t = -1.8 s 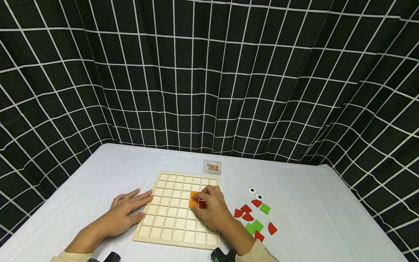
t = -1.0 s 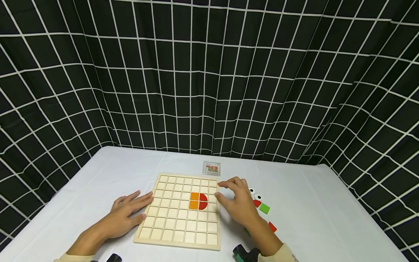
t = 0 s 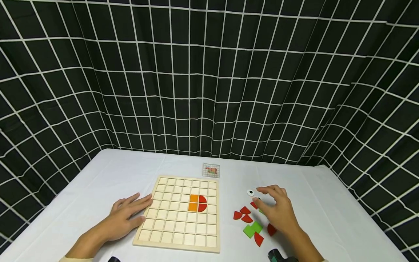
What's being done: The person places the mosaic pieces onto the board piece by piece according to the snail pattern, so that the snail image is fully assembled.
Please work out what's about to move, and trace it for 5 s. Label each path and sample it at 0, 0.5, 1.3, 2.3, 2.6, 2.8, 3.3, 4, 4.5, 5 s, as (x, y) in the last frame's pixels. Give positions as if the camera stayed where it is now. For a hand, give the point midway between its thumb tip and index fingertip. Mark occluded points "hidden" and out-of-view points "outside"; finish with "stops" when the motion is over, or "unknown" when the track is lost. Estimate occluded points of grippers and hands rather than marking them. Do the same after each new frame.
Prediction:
red quarter-circle tile: (253, 205) (255, 204) (255, 204) (235, 191) (216, 188) (207, 186) (190, 186) (185, 191) (185, 195) (185, 197)
right hand: (259, 195) (260, 203) (261, 207) (241, 194) (223, 191) (212, 189) (196, 187) (190, 191) (190, 195) (190, 197)

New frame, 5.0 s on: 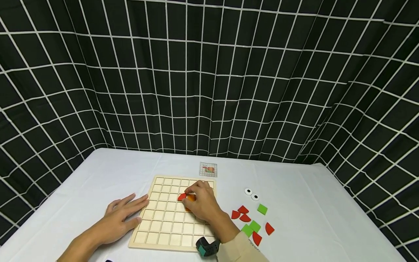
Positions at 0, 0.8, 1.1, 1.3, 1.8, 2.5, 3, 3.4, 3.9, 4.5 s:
right hand: (188, 197) (188, 198) (188, 198) (188, 198) (189, 190) (231, 182) (259, 190) (265, 207) (262, 232) (261, 238)

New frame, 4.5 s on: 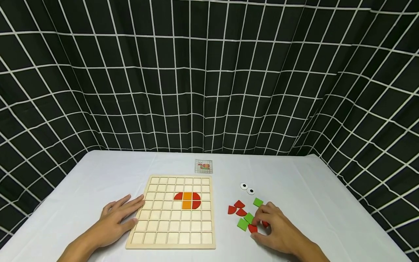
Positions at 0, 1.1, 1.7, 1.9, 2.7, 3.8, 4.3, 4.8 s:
red quarter-circle tile: (253, 229) (219, 202) (186, 197) (179, 197) (175, 202) stops
right hand: (257, 232) (222, 205) (190, 199) (182, 199) (177, 203) (179, 204) (179, 202) (188, 194)

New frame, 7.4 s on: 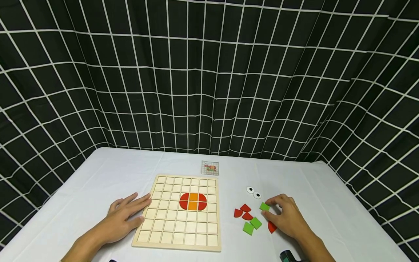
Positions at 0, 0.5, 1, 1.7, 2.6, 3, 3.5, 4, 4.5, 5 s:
green square tile: (264, 207) (266, 203) (262, 198) (235, 193) (198, 200) (195, 207) (192, 213) stops
right hand: (269, 209) (270, 204) (265, 200) (239, 196) (202, 203) (198, 209) (195, 214) (194, 216) (194, 217) (197, 212)

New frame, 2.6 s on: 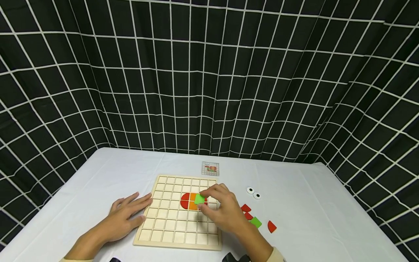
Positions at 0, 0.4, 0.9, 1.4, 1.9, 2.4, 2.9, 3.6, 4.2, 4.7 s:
green square tile: (200, 199) (196, 206) (193, 212) stops
right hand: (203, 202) (199, 208) (196, 213) (195, 215) (195, 216) (198, 211) (216, 207) (250, 207) (266, 215) (267, 222)

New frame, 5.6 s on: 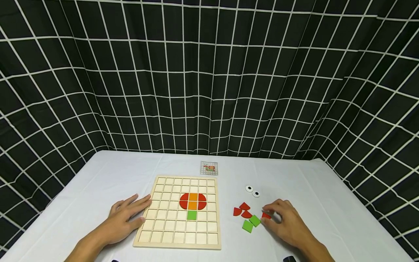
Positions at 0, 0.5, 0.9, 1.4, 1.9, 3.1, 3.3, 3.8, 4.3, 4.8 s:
red quarter-circle tile: (266, 216) (266, 215) (265, 216) (263, 211) (246, 208) (200, 215) stops
right hand: (266, 217) (267, 216) (266, 217) (264, 211) (247, 209) (205, 214) (204, 214) (202, 217) (204, 217) (216, 208)

